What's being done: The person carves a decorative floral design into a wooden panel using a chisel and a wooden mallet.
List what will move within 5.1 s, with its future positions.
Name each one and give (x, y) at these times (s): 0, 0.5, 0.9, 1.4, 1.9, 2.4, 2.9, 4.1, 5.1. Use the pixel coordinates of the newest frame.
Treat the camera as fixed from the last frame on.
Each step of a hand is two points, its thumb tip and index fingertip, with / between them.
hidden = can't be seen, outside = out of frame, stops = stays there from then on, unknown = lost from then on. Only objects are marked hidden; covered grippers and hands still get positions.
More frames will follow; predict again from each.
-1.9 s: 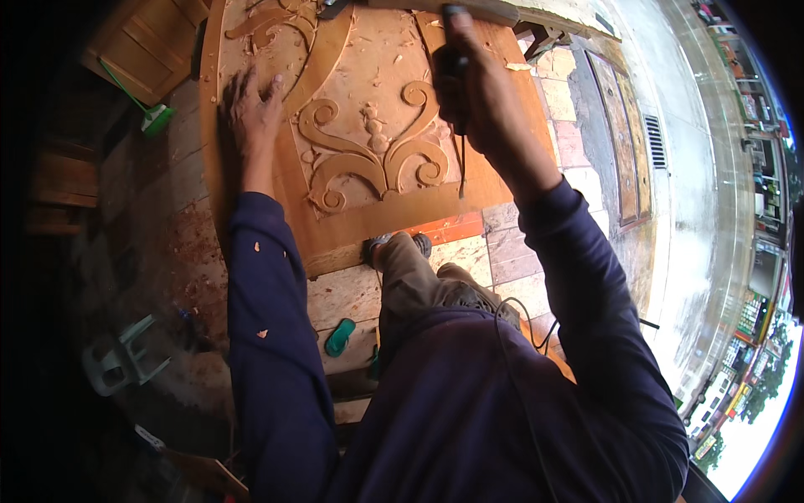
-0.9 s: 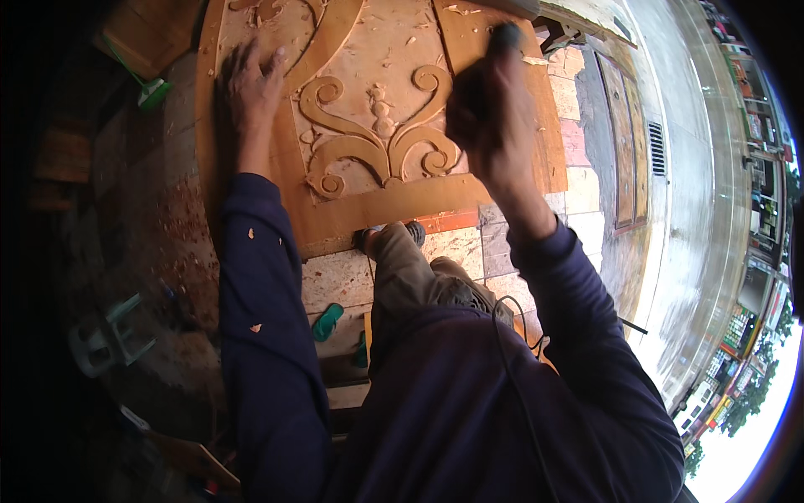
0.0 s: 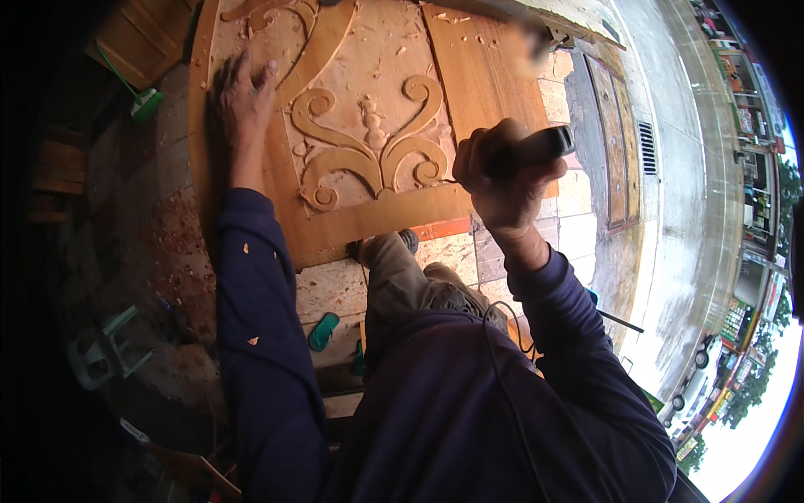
black-handled narrow chisel: (521, 153) (471, 78) (503, 109) (513, 168) (490, 79) (539, 146) (577, 157) (457, 321) outside
left hand: (273, 62)/(247, 42) (270, 64)/(246, 44) (274, 62)/(245, 44) (274, 61)/(250, 40) (274, 63)/(247, 42) (273, 64)/(248, 43) (274, 66)/(248, 46) (315, 215)/(324, 162) (307, 10)/(302, 8)
right hand: (557, 142)/(483, 150) (488, 15)/(469, 68) (577, 94)/(487, 108) (567, 172)/(494, 148) (528, 31)/(492, 74) (612, 147)/(527, 147) (623, 179)/(564, 145) (463, 342)/(474, 319) (340, 345)/(355, 327)

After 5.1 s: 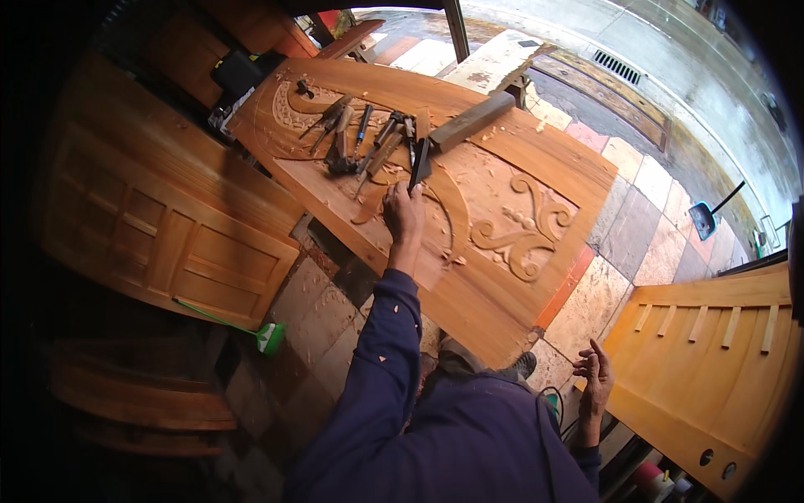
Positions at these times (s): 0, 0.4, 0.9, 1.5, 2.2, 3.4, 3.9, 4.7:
wide gouge with worn wooden handle: (305, 89) (305, 89) (305, 89) (305, 89) (305, 89) (306, 99) (299, 101) (454, 218)
left hand: (418, 188)/(412, 189) (393, 163)/(389, 161) (381, 130)/(381, 127) (348, 131)/(342, 129) (335, 129)/(339, 129) (318, 96)/(316, 106) (300, 107)/(302, 112) (408, 232)/(409, 233)
right hand: (593, 356)/(592, 342) (533, 317)/(545, 302) (534, 320)/(548, 307) (528, 356)/(544, 348) (513, 334)/(557, 323) (465, 365)/(473, 370) (444, 362)/(452, 364) (433, 219)/(465, 210)

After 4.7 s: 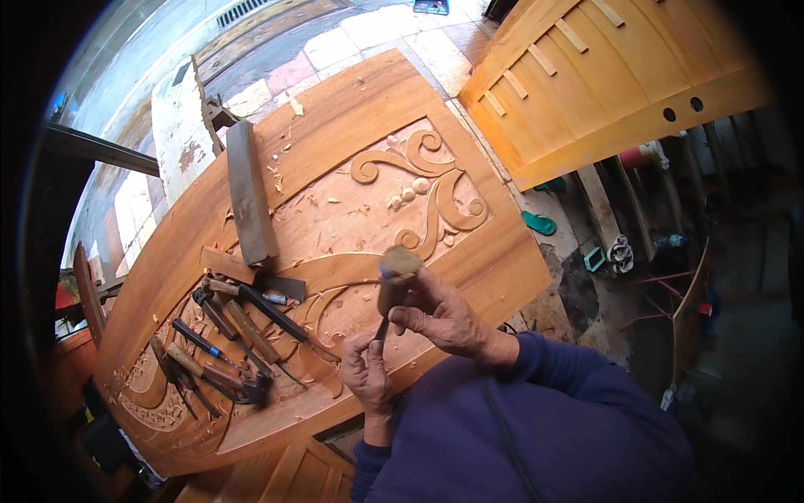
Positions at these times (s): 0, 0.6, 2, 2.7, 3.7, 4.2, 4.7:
wide gouge with worn wooden handle: (393, 289) (359, 394) (329, 292) (344, 192) (387, 177) (427, 163) (418, 165)
dark wooden block mallet: (250, 192) (250, 192) (371, 122) (574, 249) (562, 235) (570, 243) (570, 230)
left hand: (372, 343)/(374, 342) (376, 378)/(366, 359) (336, 312)/(313, 281) (329, 183)/(331, 174) (367, 154)/(389, 143) (440, 127)/(446, 141) (432, 131)/(437, 134)
right hand: (393, 320)/(385, 271) (360, 267)/(330, 261) (397, 159)/(401, 115) (564, 264)/(565, 251) (544, 269)/(550, 242) (554, 270)/(558, 250) (553, 258)/(557, 233)

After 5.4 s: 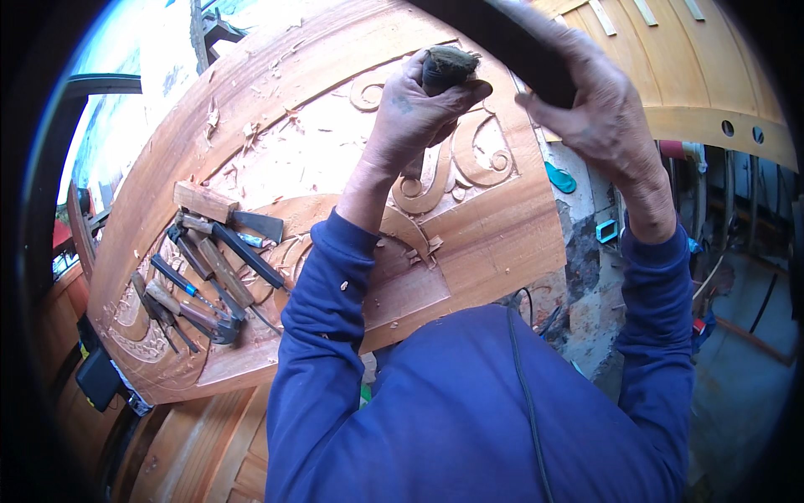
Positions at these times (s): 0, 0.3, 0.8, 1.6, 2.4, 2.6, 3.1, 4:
wide gouge with worn wooden handle: (435, 101) (426, 100) (404, 104) (385, 103) (372, 101) (359, 110) (349, 131) (326, 181)
dark wooden block mallet: (502, 38) (484, 33) (481, 57) (574, 87) (411, 13) (378, 30) (299, 86) (260, 169)
left hand: (483, 85)/(471, 72) (474, 87)/(462, 71) (440, 83)/(430, 64) (389, 56)/(403, 51) (396, 65)/(384, 64) (384, 69)/(372, 69) (357, 75)/(353, 84) (304, 144)/(306, 148)
right hand: (530, 92)/(516, 16) (509, 88)/outside (513, 116)/(512, 36) (539, 146)/(577, 72) (433, 30)/outside (383, 14)/outside (369, 46)/(271, 41) (299, 112)/(222, 140)

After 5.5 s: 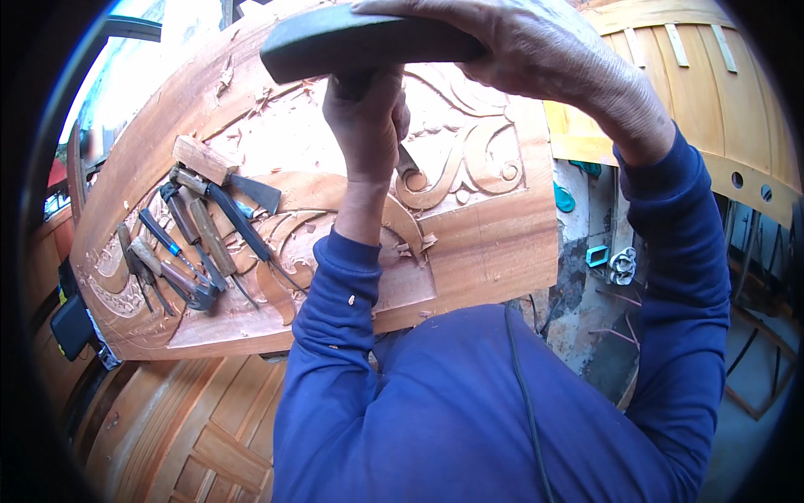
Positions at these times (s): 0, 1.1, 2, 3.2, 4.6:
wide gouge with worn wooden handle: (379, 113) (400, 220) (336, 138) (382, 100) (353, 118)
dark wooden block mallet: (374, 43) (547, 193) (550, 192) (557, 192) (293, 54)
left hand: (397, 57)/(388, 66) (427, 239)/(419, 189) (321, 91)/(327, 103) (373, 47)/(400, 47) (357, 66)/(370, 76)
right hand: (459, 36)/outside (537, 221)/(546, 172) (539, 221)/(546, 177) (544, 218)/(551, 177) (369, 28)/(276, 9)

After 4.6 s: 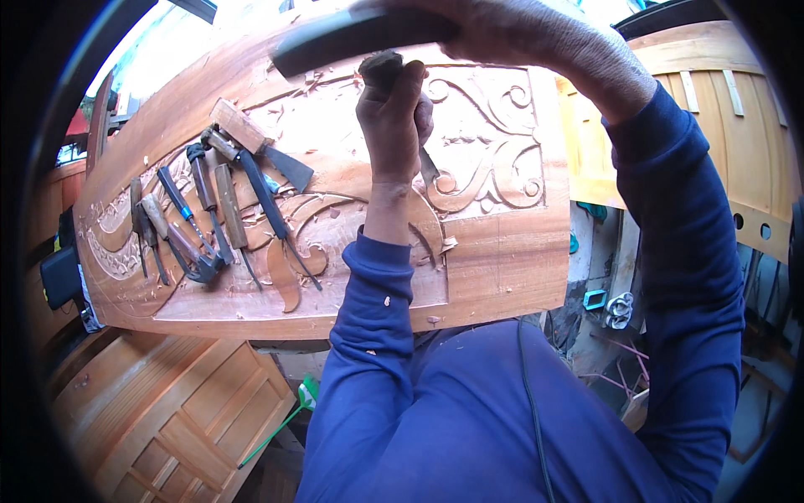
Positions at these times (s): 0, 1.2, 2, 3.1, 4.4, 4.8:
wide gouge with worn wooden handle: (400, 111) (368, 177) (365, 149) (387, 145) (364, 217) (545, 148)
dark wooden block mallet: (364, 38) (281, 177) (329, 78) (338, 106) (467, 273) (476, 281)
left hand: (414, 64)/(421, 76) (338, 135)/(363, 157) (333, 114)/(367, 113) (384, 96)/(392, 109) (393, 261)/(365, 156) (372, 191)/(328, 139)
right hand: (433, 31)/outside (310, 114)/(240, 120) (403, 71)/(319, 9) (387, 56)/(311, 42) (487, 303)/(478, 225) (563, 141)/(518, 115)

